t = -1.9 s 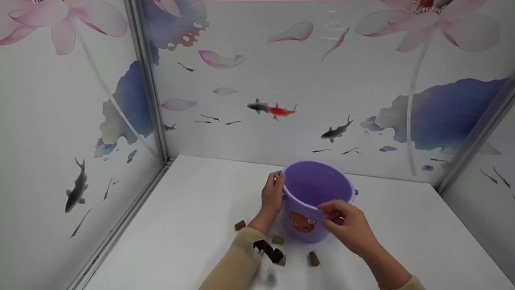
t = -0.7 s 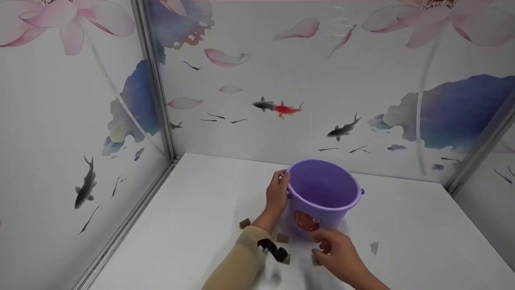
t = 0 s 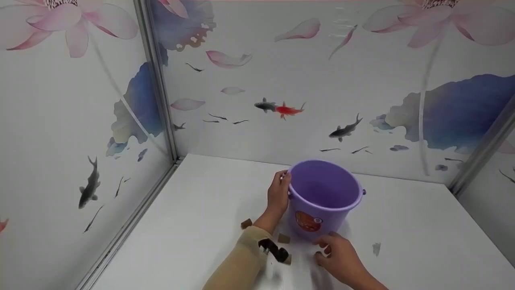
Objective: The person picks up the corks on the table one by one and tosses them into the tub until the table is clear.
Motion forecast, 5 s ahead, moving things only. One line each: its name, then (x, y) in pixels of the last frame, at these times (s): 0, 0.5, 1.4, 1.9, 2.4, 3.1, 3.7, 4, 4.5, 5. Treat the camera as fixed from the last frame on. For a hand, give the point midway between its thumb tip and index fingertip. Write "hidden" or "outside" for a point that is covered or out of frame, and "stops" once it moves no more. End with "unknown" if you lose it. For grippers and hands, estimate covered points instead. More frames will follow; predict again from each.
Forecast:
brown cork: (318, 259) (318, 259) (322, 256) (322, 256) (321, 257) (321, 254) (322, 255) (317, 259) (325, 253) (327, 242)
right hand: (318, 250) (318, 254) (319, 256) (322, 258) (321, 261) (319, 256) (319, 257) (313, 261) (321, 255) (323, 244)

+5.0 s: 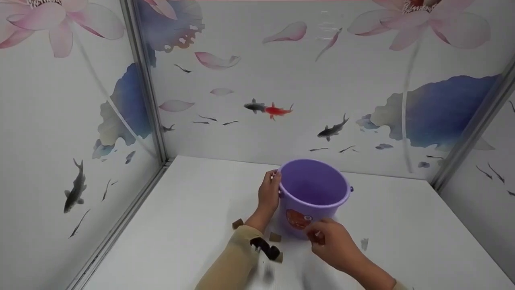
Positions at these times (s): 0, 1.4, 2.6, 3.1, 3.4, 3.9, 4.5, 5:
brown cork: (316, 238) (317, 206) (329, 184) (329, 176) (330, 171) (327, 166) (325, 167) (310, 195)
right hand: (313, 241) (311, 207) (323, 182) (325, 176) (325, 170) (322, 167) (321, 167) (326, 166)

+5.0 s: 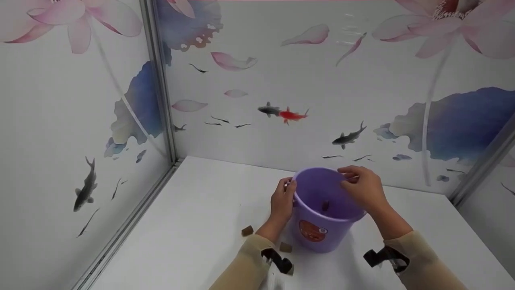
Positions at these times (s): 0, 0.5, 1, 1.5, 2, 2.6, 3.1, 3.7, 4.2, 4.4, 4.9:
left hand: (298, 180) (299, 181) (297, 181) (298, 182) (298, 182) (282, 173) (281, 185) (261, 211) (259, 226) (259, 228) (257, 232)
right hand: (343, 176) (380, 183) (377, 186) (364, 186) (361, 186) stops

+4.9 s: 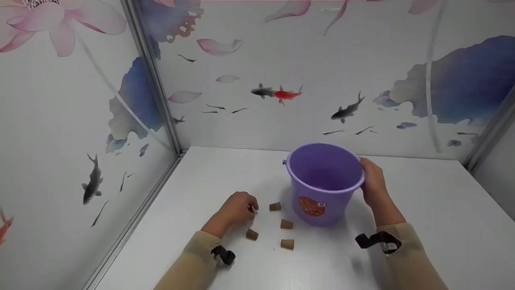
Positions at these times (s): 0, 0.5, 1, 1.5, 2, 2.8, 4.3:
brown cork: (250, 209) (250, 209) (250, 209) (250, 209) (250, 208) (256, 190) (279, 159)
left hand: (259, 212) (257, 212) (257, 212) (257, 212) (257, 211) (264, 194) (289, 162)

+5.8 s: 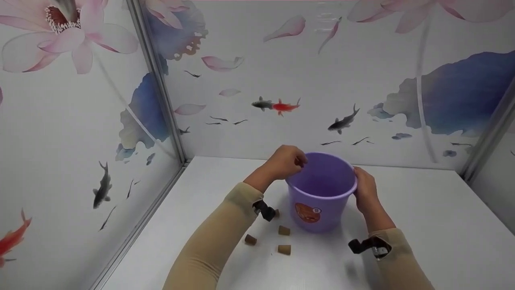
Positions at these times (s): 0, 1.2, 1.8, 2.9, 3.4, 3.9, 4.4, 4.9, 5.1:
brown cork: (298, 161) (313, 164) hidden hidden hidden hidden hidden hidden hidden
left hand: (307, 165) (321, 168) (313, 167) (293, 182) (285, 197) (275, 210) (265, 224) (263, 231) (263, 234)

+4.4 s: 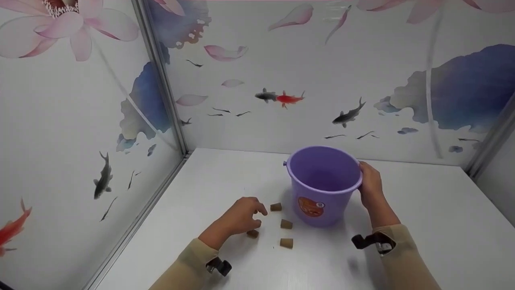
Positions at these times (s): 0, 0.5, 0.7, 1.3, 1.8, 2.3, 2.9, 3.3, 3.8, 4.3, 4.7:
brown cork: (253, 234) (253, 234) (253, 234) (254, 230) (252, 229) (252, 230) (255, 228) (257, 224) (254, 215) (256, 208) (258, 204)
left hand: (267, 218) (265, 225) (265, 228) (263, 236) (258, 237) (257, 238) (261, 236) (263, 230) (260, 221) (263, 214) (265, 209)

